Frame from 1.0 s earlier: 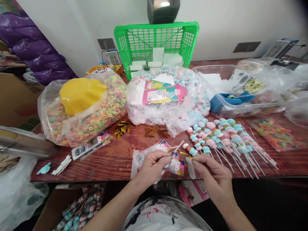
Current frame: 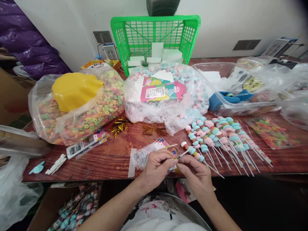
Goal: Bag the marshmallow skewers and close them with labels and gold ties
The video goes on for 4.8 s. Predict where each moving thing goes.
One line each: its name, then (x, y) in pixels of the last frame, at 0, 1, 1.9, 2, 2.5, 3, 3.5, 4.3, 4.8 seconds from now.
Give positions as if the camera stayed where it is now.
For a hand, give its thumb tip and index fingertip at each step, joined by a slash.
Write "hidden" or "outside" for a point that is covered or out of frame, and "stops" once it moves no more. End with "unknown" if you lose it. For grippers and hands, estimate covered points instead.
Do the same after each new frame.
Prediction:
bagged marshmallow skewer: (169, 168) (167, 197) (183, 134) (182, 137) (183, 163) (84, 226) hidden hidden hidden
gold twist tie: (175, 156) (182, 189) (187, 141) (184, 146) (189, 151) hidden hidden hidden hidden
pastel marshmallow skewer: (192, 150) (192, 150) (192, 150) (192, 150) (192, 150) (192, 150) (192, 150) (202, 148) (204, 150)
left hand: (178, 161)/(179, 167) (186, 214)/(181, 206) (181, 147)/(177, 137) (181, 146)/(176, 138) (191, 157)/(196, 152) (86, 222)/(93, 220) (165, 168)/(170, 164) (159, 154)/(161, 155) (158, 150)/(158, 155)
right hand: (179, 165)/(180, 166) (189, 201)/(180, 202) (193, 143)/(189, 150) (191, 147)/(189, 155) (195, 151)/(196, 161) unknown

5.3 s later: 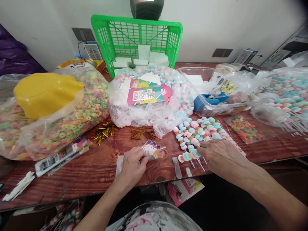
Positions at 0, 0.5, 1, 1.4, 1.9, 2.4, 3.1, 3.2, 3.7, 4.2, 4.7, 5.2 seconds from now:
pastel marshmallow skewer: (189, 156) (188, 156) (190, 157) (177, 154) (181, 157) (181, 157) (170, 161) (172, 161) (174, 173) (179, 169) (175, 169) (171, 171)
clear printed candy bag: hidden hidden hidden (150, 150) (152, 152) (151, 152) (150, 155) (152, 155) (161, 176) (163, 172) (160, 171) (161, 174)
left hand: (148, 155)/(148, 162) (147, 157)/(150, 161) (148, 157)/(151, 159) (149, 156)/(147, 160) (152, 158)/(150, 161) (151, 156)/(153, 158) (153, 158)/(156, 160) (155, 161)/(158, 156) (181, 194)/(176, 174) (174, 191)/(174, 148) (169, 180)/(163, 175) (168, 184)/(166, 176)
right hand: (209, 154)/(204, 157) (208, 157)/(204, 159) (211, 155)/(206, 160) (197, 161)/(191, 159) (202, 163)/(195, 160) (199, 165)/(195, 163) (195, 165)/(185, 163) (197, 164)/(186, 162) (197, 171)/(190, 173) (202, 168)/(196, 173) (202, 172)/(192, 171) (197, 171)/(187, 170)

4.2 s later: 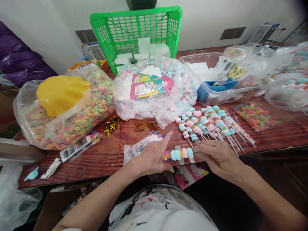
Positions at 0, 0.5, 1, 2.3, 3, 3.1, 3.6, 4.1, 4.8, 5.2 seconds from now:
pastel marshmallow skewer: (179, 154) (175, 154) (171, 156) (169, 147) (167, 158) (164, 158) (164, 153) (165, 152) (158, 159) (150, 146)
clear printed candy bag: (164, 157) (161, 157) (162, 159) (160, 150) (163, 159) (163, 158) (161, 155) (162, 154) (157, 160) (150, 146)
left hand: (174, 173)/(174, 135) (169, 164)/(164, 160) (169, 168)/(167, 161) (162, 158)/(164, 155) (176, 174)/(172, 167) (177, 175)/(172, 167) (169, 163)/(165, 155) (172, 167)/(171, 157) (168, 146)/(169, 151) (156, 135)/(159, 138)
right hand: (199, 152)/(194, 156) (198, 155)/(189, 154) (192, 153)/(184, 152) (188, 146)/(181, 145) (190, 158)/(180, 161) (186, 159)/(176, 161) (185, 151)/(179, 156) (188, 143)/(184, 148) (184, 140)/(172, 144) (167, 138)/(166, 128)

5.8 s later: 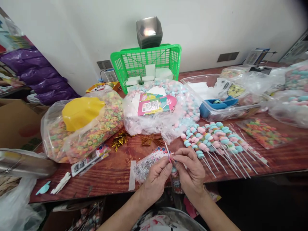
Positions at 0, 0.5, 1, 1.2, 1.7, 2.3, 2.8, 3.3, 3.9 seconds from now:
pastel marshmallow skewer: (175, 175) (163, 189) (159, 181) (148, 197) (128, 184) (130, 172) (150, 164) (158, 168) (158, 171)
clear printed candy bag: (176, 177) (162, 191) (159, 181) (145, 200) (127, 186) (129, 174) (149, 166) (157, 170) (158, 171)
gold twist tie: hidden hidden hidden hidden hidden (150, 135) (156, 146) (165, 156) (168, 158)
left hand: (173, 163)/(181, 161) (175, 168)/(175, 181) (166, 174)/(161, 185) (163, 177)/(161, 188) (137, 168)/(137, 177) (133, 155)/(138, 159) (155, 147)/(158, 148) (166, 154)/(168, 156) (170, 158)/(173, 164)
right hand: (176, 161)/(171, 159) (185, 173)/(171, 169) (172, 171)/(164, 173) (168, 174)/(159, 177) (149, 147)/(148, 151) (152, 136)/(152, 141) (160, 147)/(158, 151) (169, 158)/(168, 159) (178, 162)/(169, 158)

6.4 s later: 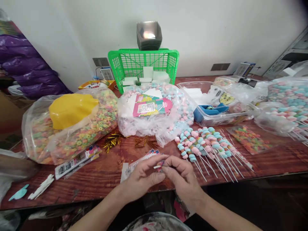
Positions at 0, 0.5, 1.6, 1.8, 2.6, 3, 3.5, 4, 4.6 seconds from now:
pastel marshmallow skewer: (177, 192) outside hidden hidden hidden hidden hidden hidden hidden
clear printed candy bag: (179, 198) outside hidden hidden hidden hidden hidden hidden hidden
pastel marshmallow skewer: (187, 149) (187, 149) (185, 149) (190, 155) (184, 157) (194, 159) (190, 160) (175, 173) (172, 167)
left hand: (161, 171)/(166, 157) outside (148, 165)/(150, 168) (148, 168)/(151, 170) (148, 168)/(152, 171) (150, 165)/(151, 168) (151, 163)/(151, 166) (153, 164)/(154, 167) (152, 164)/(154, 168)
right hand: (163, 165)/(167, 176) (144, 203)/(142, 206) (202, 161)/(198, 160) (215, 159)/(207, 157) (194, 154)/(194, 162) (204, 153)/(201, 159) (214, 168)/(207, 166) (201, 182)/(190, 178) (199, 177)/(188, 171)

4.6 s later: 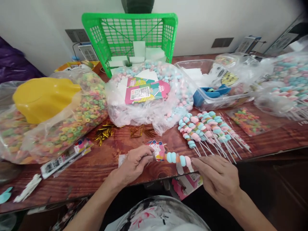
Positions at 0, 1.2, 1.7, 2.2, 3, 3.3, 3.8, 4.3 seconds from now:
pastel marshmallow skewer: (174, 158) (181, 172) (175, 178) (166, 182) (168, 177) (173, 186) (159, 190) (152, 179)
clear printed candy bag: (154, 153) (169, 174) (174, 179) (165, 183) (169, 179) (173, 188) (158, 192) (152, 179)
left hand: (152, 156)/(155, 160) (189, 197)/(179, 182) (198, 206)/(192, 189) (179, 165)/(179, 176) (168, 162)/(172, 173) (173, 167)/(174, 182) (174, 167)/(169, 179) (158, 184)/(154, 191)
right hand: (205, 168)/(194, 163) (207, 173)/(198, 172) (192, 181)/(187, 181) (195, 164)/(183, 171) (177, 164)/(171, 164) (179, 166)/(175, 168) (183, 166)/(176, 164) (161, 172)/(160, 178)

